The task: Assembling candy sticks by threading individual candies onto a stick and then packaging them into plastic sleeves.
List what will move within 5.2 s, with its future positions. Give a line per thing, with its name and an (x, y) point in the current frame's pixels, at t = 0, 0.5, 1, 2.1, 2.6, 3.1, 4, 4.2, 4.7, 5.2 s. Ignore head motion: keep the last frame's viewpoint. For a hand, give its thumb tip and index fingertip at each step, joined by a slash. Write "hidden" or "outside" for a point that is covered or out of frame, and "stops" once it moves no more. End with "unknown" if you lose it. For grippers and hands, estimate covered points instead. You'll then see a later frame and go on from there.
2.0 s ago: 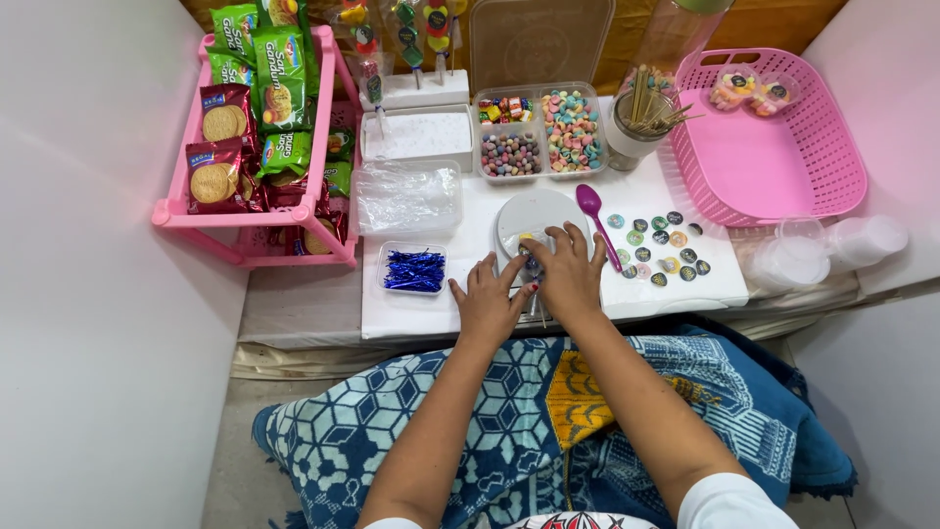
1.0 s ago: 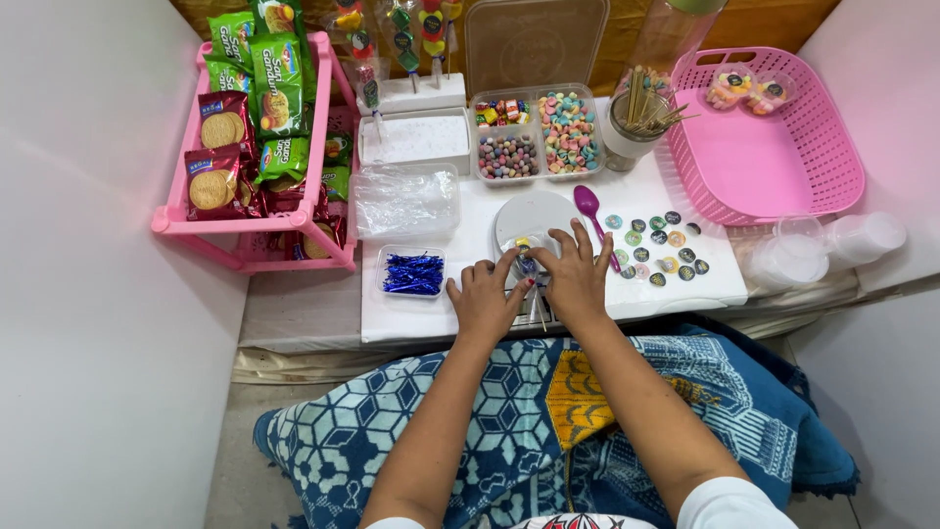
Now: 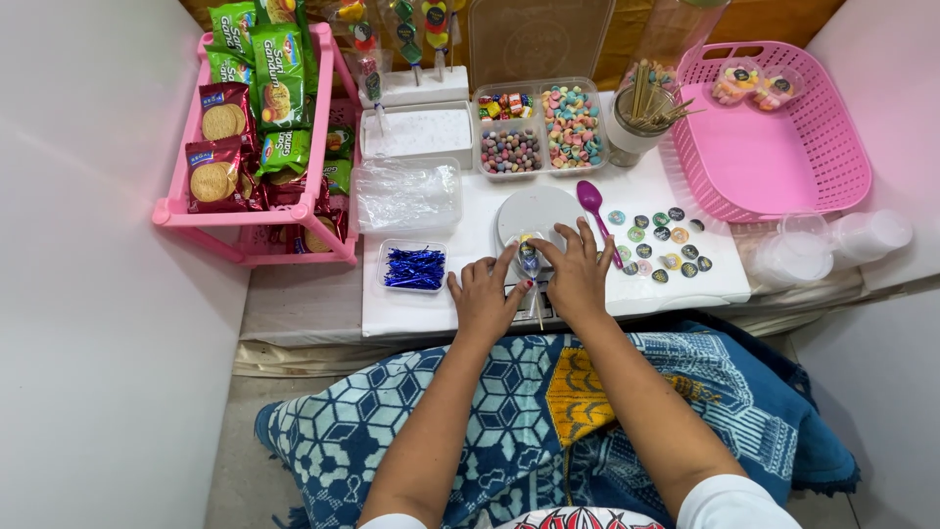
candy stick in clear plastic sleeve: (530, 266) (530, 268) (529, 269) (478, 245) (476, 250) (466, 255) (468, 260) (470, 262) (484, 261) (483, 251)
left hand: (528, 279)/(512, 246) (540, 290)/(516, 290) (532, 297)/(527, 298) (491, 255)/(489, 258) (494, 259)/(487, 270) (481, 253)/(476, 265) (488, 259)/(482, 268) (490, 260)/(484, 268) (509, 266)/(495, 259) (504, 260)/(501, 254)
right hand: (566, 266)/(532, 244) (545, 260)/(550, 250) (539, 268)/(540, 265) (529, 287)/(531, 260) (523, 286)/(516, 285) (520, 288)/(526, 287) (522, 280)/(533, 284) (526, 282)/(534, 288) (519, 281)/(519, 269) (513, 292)/(514, 270)

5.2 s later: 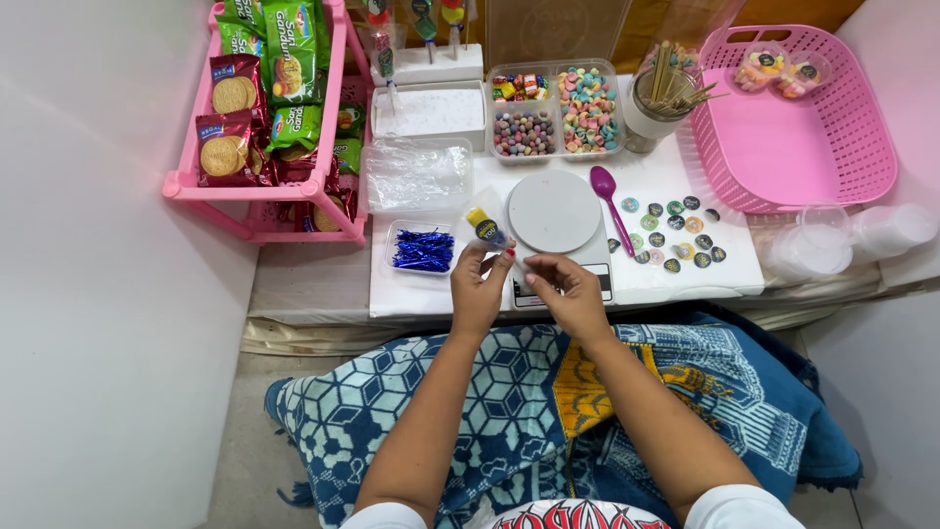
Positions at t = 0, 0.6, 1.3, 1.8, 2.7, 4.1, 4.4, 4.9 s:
candy stick in clear plastic sleeve: (495, 238) (550, 267) (547, 273) (575, 262) (400, 42) (405, 57) stops
left hand: (516, 248)/(514, 242) (552, 289)/(541, 282) (553, 280)/(534, 292) (562, 306)/(556, 295) (418, 92)/(415, 86) (408, 99)/(408, 88) (410, 103)/(411, 92) (425, 103)/(410, 90)
right hand: (524, 281)/(526, 259) (546, 260)/(549, 258) (561, 255)/(554, 253) (582, 239)/(582, 246) (631, 197)/(624, 180) (608, 196)/(606, 183) stops

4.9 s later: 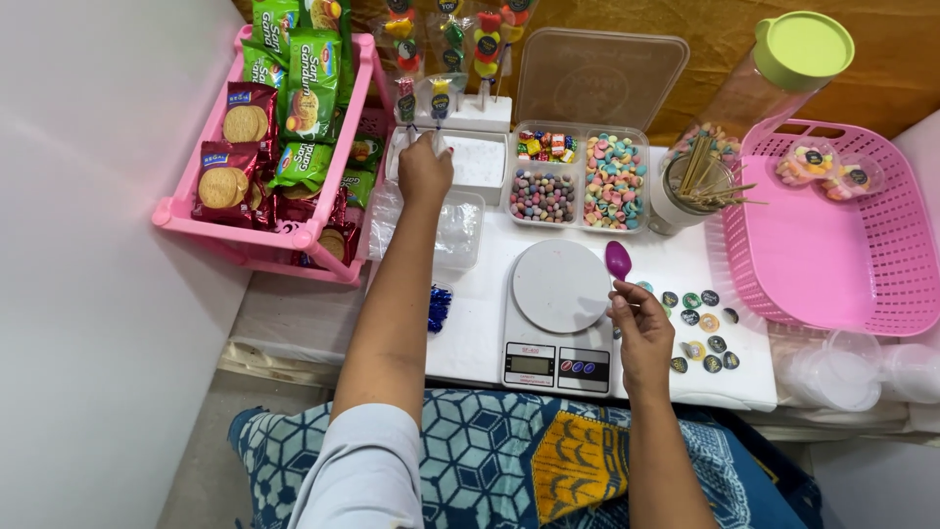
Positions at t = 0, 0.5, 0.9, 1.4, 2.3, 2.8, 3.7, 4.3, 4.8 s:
wooden skewer: hidden hidden hidden hidden hidden hidden (744, 210) (768, 221) (794, 233)
purple plastic spoon: (620, 270) (620, 270) (620, 270) (622, 274) (625, 289) stops
left hand: (446, 155)/(433, 138) (502, 310)/(495, 265) (485, 354)/(493, 318) (482, 363)/(488, 325) (499, 369)/(494, 329) (500, 371)/(492, 333) (500, 370)/(493, 330) stops
right hand: (615, 299)/(615, 283) (619, 326)/(620, 300) (627, 359)/(616, 326) (626, 369)/(619, 336) (730, 266)/(734, 251) (724, 244)/(729, 231) (710, 226)/(721, 216) (736, 204)/(727, 220) (854, 235)/(854, 241)

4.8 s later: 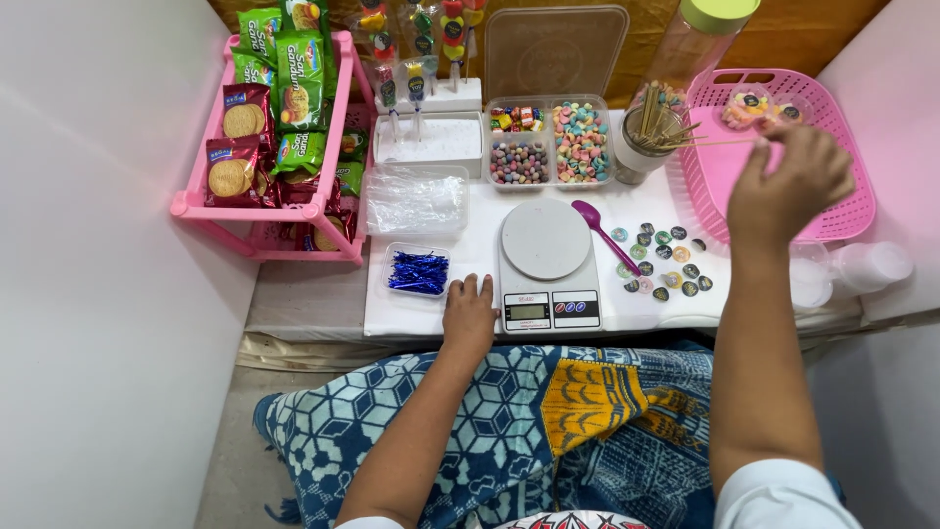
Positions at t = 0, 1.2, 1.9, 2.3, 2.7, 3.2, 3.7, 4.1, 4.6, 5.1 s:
wooden skewer: (723, 141) (574, 252) (573, 250) (574, 249) (575, 246) (574, 247) (571, 247) (566, 256) stops
orange cube candy: hidden hidden hidden hidden hidden hidden (540, 189) (530, 243) stops
left hand: (495, 310)/(486, 280) (492, 320)/(490, 303) (506, 145)/(505, 133) (508, 123)/(507, 117) (513, 120)/(511, 110) (514, 117)/(506, 113) (528, 187)/(523, 198) (520, 246)/(514, 245) (517, 257)/(522, 239) (519, 259)/(525, 246)
right hand: (768, 134)/(768, 138) (636, 250)/(635, 241) (638, 231)/(631, 224) (625, 226)/(619, 221) (618, 226)/(613, 222) (614, 228)/(609, 224) (595, 254)/(595, 240) (604, 265)/(599, 258) (606, 262)/(602, 258) (596, 257)/(593, 253)

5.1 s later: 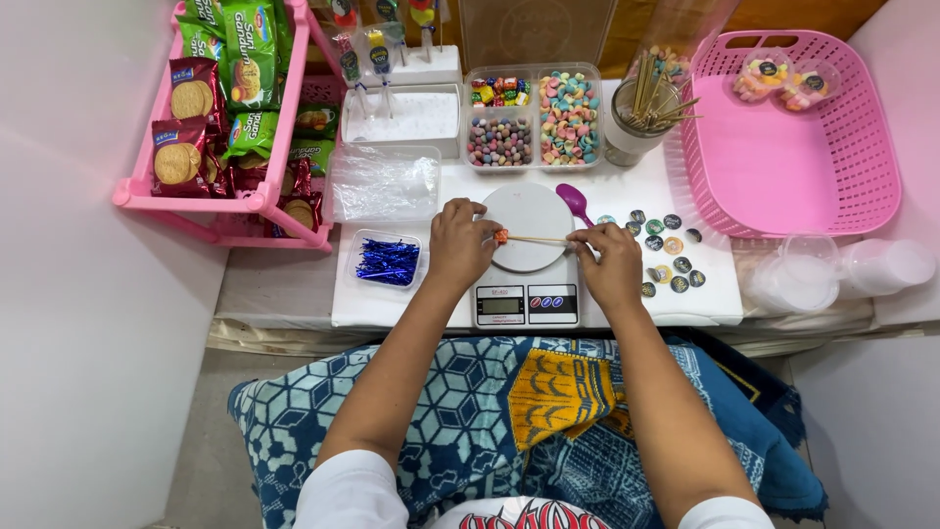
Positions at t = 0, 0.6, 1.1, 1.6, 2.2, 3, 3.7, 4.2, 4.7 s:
orange cube candy: (501, 235) (513, 239) (512, 237) (507, 239) (509, 237) (506, 237) (508, 240) (528, 246) (528, 241)
green cube candy: hidden hidden hidden hidden hidden hidden (496, 212) (495, 236) (496, 235)
left hand: (490, 245)/(497, 231) (503, 248)/(509, 232) (508, 210)/(505, 186) (494, 99)/(496, 99) (486, 92)/(489, 93) (497, 94)/(500, 89) (488, 218)/(494, 210) (482, 243)/(486, 222) (485, 242)/(493, 228)
right hand: (573, 244)/(570, 240) (565, 244)/(561, 238) (565, 245)/(562, 235) (576, 227)/(572, 217) (580, 213)/(576, 205) (575, 217)/(571, 209) (561, 251)/(556, 244) (594, 261)/(586, 257) (591, 254)/(585, 251)

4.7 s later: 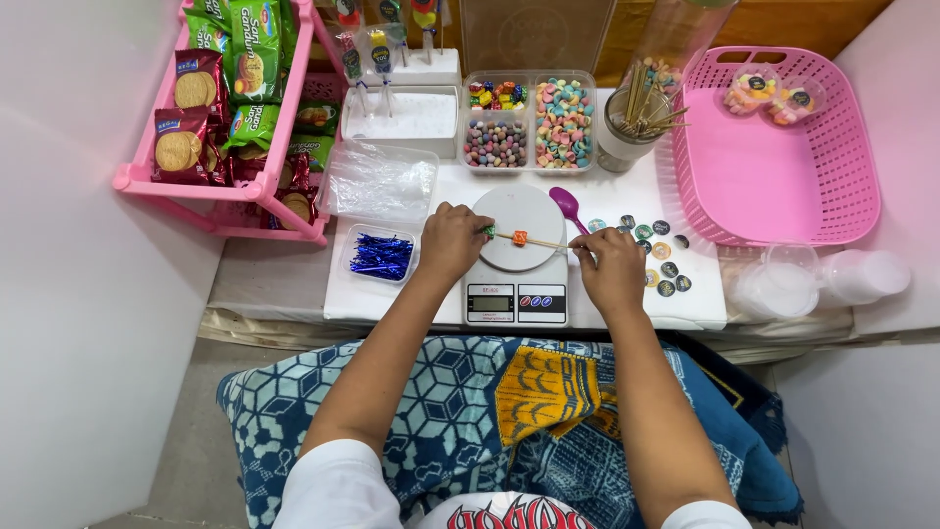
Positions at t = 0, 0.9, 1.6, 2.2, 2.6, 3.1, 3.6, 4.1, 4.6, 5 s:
green cube candy: (489, 231) (491, 233) (495, 239) (497, 240) (498, 241) (498, 233) (495, 236) (497, 233) (489, 233) (508, 245)
red cube candy: hidden hidden hidden hidden hidden hidden hidden hidden (500, 170) (486, 226)
left hand: (478, 237)/(487, 223) (481, 239)/(490, 226) (487, 247)/(494, 222) (485, 257)/(492, 220) (491, 257)/(496, 218) (487, 171)/(489, 150) (464, 82)/(468, 81) (470, 75)/(474, 76) (494, 175)/(492, 177) (478, 237)/(475, 228)
right hand: (580, 253)/(574, 249) (579, 248)/(575, 246) (563, 249)/(557, 247) (566, 247)/(558, 245) (564, 246)/(557, 244) (563, 240)/(557, 232) (566, 230)/(560, 223) (566, 226)/(560, 220) (552, 237)/(548, 232) (572, 258)/(567, 253)

